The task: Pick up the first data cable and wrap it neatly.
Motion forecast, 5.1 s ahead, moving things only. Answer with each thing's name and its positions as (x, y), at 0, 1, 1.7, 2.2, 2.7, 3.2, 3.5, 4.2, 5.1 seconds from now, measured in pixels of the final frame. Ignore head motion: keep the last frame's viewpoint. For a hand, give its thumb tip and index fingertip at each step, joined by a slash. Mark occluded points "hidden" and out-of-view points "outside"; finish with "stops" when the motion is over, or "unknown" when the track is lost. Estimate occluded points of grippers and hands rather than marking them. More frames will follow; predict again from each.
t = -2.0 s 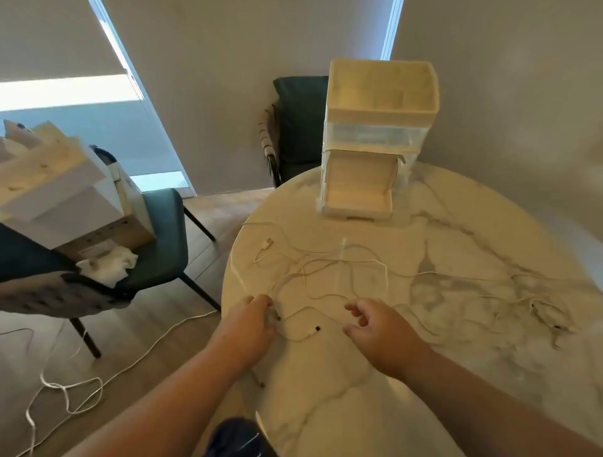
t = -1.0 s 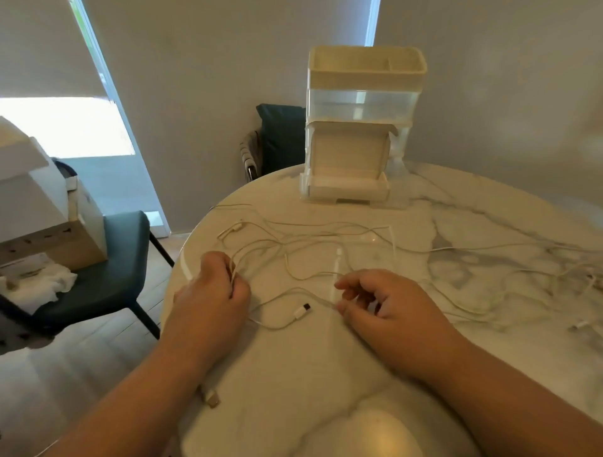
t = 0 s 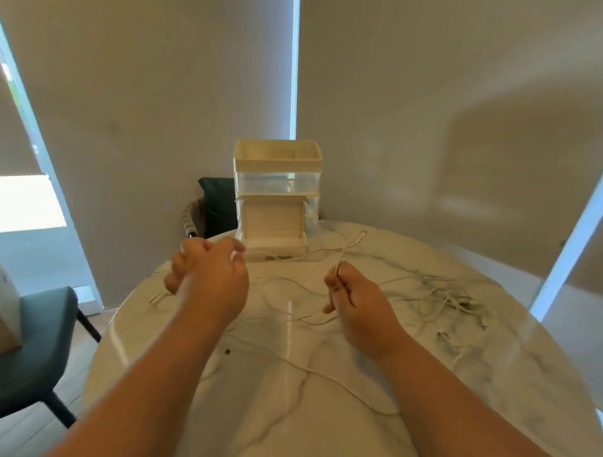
white USB data cable: (316, 251) (311, 262) (328, 252) (347, 319) (356, 314) (362, 319) (399, 305) (376, 329) (373, 298)
left hand: (234, 248)/(236, 245) (263, 247)/(279, 249) (271, 258)/(268, 254) (308, 304)/(304, 307) (338, 287)/(320, 305) (340, 318)/(319, 332) (344, 272)/(358, 340) (345, 276)/(356, 278) (335, 276)/(342, 289)
right hand: (327, 274)/(333, 293) (388, 272)/(384, 263) (413, 263)/(412, 247) (434, 244)/(424, 232) (417, 268)/(421, 252) (415, 268)/(421, 251) (416, 247)/(430, 236) (361, 258)/(368, 248) (396, 232)/(385, 225)

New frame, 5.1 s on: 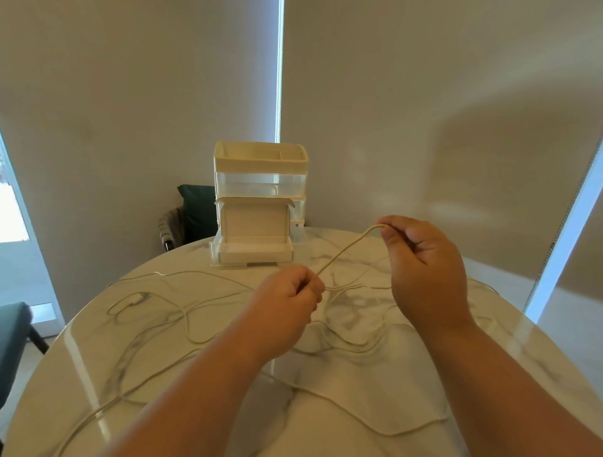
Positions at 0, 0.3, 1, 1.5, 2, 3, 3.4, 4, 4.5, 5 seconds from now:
white USB data cable: (363, 306) (371, 306) (370, 309) (365, 310) (372, 311) (370, 309) (326, 302) (300, 294) (300, 292) (311, 292)
left hand: (321, 278)/(329, 292) (335, 275)/(346, 288) (331, 257)/(346, 257) (313, 261)/(324, 283) (349, 312)/(370, 287) (351, 296)/(348, 333) (275, 233)/(301, 237) (266, 241)/(283, 232) (264, 238)/(278, 231) (274, 243)/(284, 239)
right hand: (388, 226)/(376, 218) (392, 230)/(385, 221) (378, 240)/(372, 239) (381, 244)/(376, 241) (380, 256)/(374, 252) (370, 253)/(367, 252) (325, 289)/(320, 293) (294, 310)/(294, 282) (306, 298)/(302, 311) (325, 301)/(318, 316)

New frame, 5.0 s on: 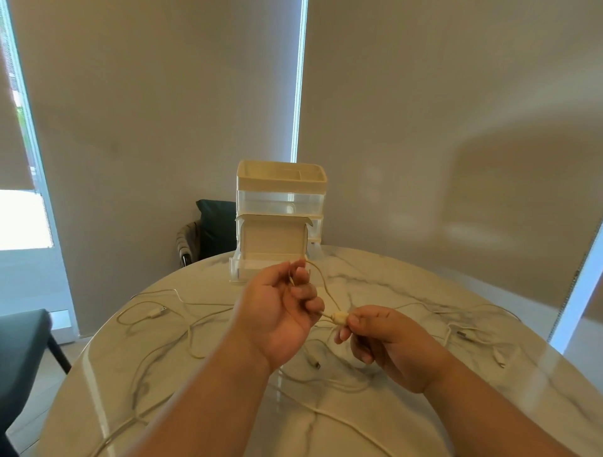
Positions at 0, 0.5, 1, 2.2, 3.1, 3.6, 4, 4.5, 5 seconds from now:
white USB data cable: (334, 314) (338, 315) (342, 307) (335, 331) (366, 344) (374, 352) (369, 339) (373, 327) (345, 316)
left hand: (298, 263)/(310, 260) (306, 267)/(304, 276) (294, 267)/(290, 279) (325, 288)/(339, 277) (363, 325)/(372, 343) (352, 332)/(367, 347) (355, 320)/(360, 340) (335, 289)/(329, 316) (328, 286)/(310, 311)
right hand: (348, 323)/(340, 338) (346, 320)/(339, 334) (360, 330)/(355, 342) (344, 337)/(341, 340) (361, 325)/(357, 323) (366, 319)/(370, 321) (379, 308)/(380, 315) (375, 312)/(376, 318) (368, 313)/(361, 323)

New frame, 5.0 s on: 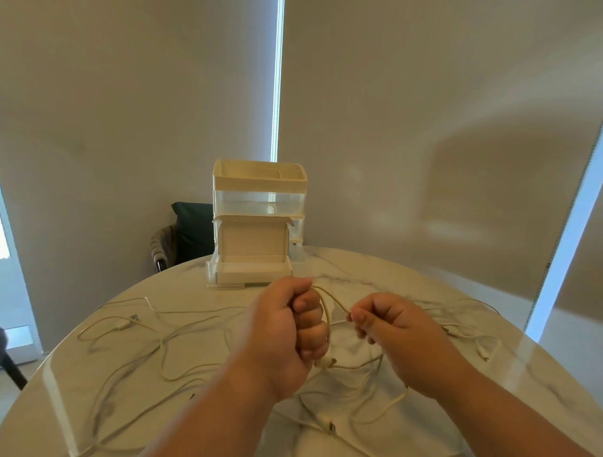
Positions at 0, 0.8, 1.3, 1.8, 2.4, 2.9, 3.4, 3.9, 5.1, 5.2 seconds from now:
white USB data cable: (330, 316) (326, 318) (315, 314) (307, 323) (312, 303) (305, 298) (327, 310) (347, 330) (367, 367) (376, 367)
left hand: (311, 284)/(292, 311) (296, 275)/(284, 305) (276, 262)/(277, 266) (273, 269)/(271, 271) (284, 263)/(300, 259) (286, 267)/(300, 260) (319, 292)/(336, 262) (346, 311)/(359, 331) (366, 333)/(359, 371) (362, 324)/(350, 370)
right hand: (353, 311)/(347, 322) (327, 321)/(326, 337) (328, 332)/(314, 335) (308, 351)/(303, 353) (333, 315)/(319, 342) (317, 331)/(301, 332) (329, 341)/(313, 338) (341, 338)/(339, 349) (347, 337)/(346, 329) (354, 337)/(352, 324)

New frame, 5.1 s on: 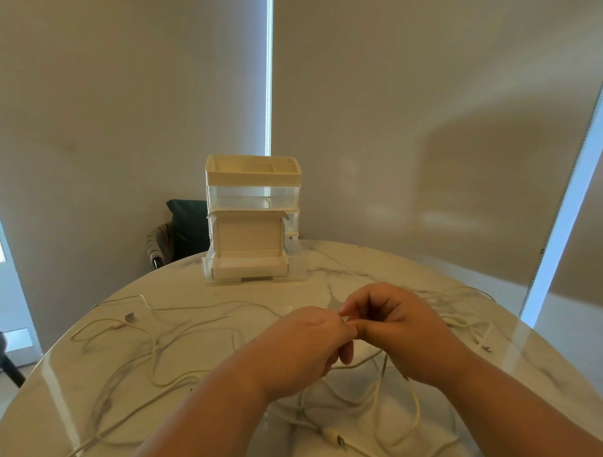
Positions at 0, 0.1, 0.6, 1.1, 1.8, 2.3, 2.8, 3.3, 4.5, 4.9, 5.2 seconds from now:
white USB data cable: (363, 356) (371, 356) (326, 297) (337, 293) (347, 278) (340, 275) (328, 296) (337, 298) (341, 280) (352, 293) (322, 281)
left hand: (360, 323)/(354, 361) (357, 315)/(345, 360) (297, 270)/(296, 304) (305, 276)/(305, 309) (282, 268)/(291, 298) (269, 273)/(277, 298) (294, 273)/(303, 306) (287, 279)/(292, 302) (300, 261)/(314, 299) (347, 282)/(348, 319) (296, 251)/(305, 258)
right hand: (342, 328)/(341, 320) (349, 327)/(347, 315) (370, 300)/(359, 287) (358, 306)/(337, 275) (426, 248)/(401, 243) (446, 269)/(426, 233) (334, 315)/(323, 306) (392, 279)/(373, 280) (337, 291)/(332, 291) (369, 275)/(352, 263) (338, 295)/(325, 296)

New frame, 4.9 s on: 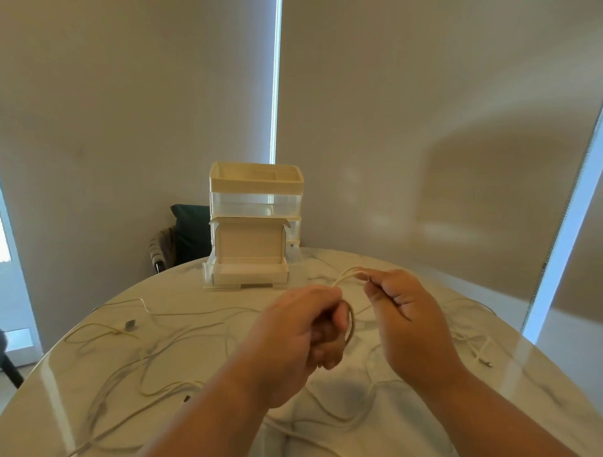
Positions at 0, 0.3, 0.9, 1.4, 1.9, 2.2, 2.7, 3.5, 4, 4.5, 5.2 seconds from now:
white USB data cable: (349, 303) (319, 291) (298, 296) (299, 291) (294, 293) (299, 294) (302, 295) (318, 303) (285, 289) (300, 284) (332, 323)
left hand: (344, 293)/(343, 329) (294, 260)/(303, 268) (286, 257)/(304, 254) (280, 266)/(305, 257) (275, 272)/(298, 262) (283, 272)/(303, 261) (280, 272)/(304, 262) (300, 272)/(324, 264) (273, 269)/(286, 255) (301, 281)/(320, 265) (328, 337)/(345, 348)
right hand: (367, 285)/(350, 274) (335, 305)/(322, 306) (301, 335)/(304, 286) (310, 315)/(305, 336) (309, 321)/(311, 333) (328, 297)/(322, 307) (300, 319)/(288, 299) (334, 294)/(329, 350) (309, 347)/(299, 343) (329, 321)/(322, 327) (335, 313)/(329, 315)

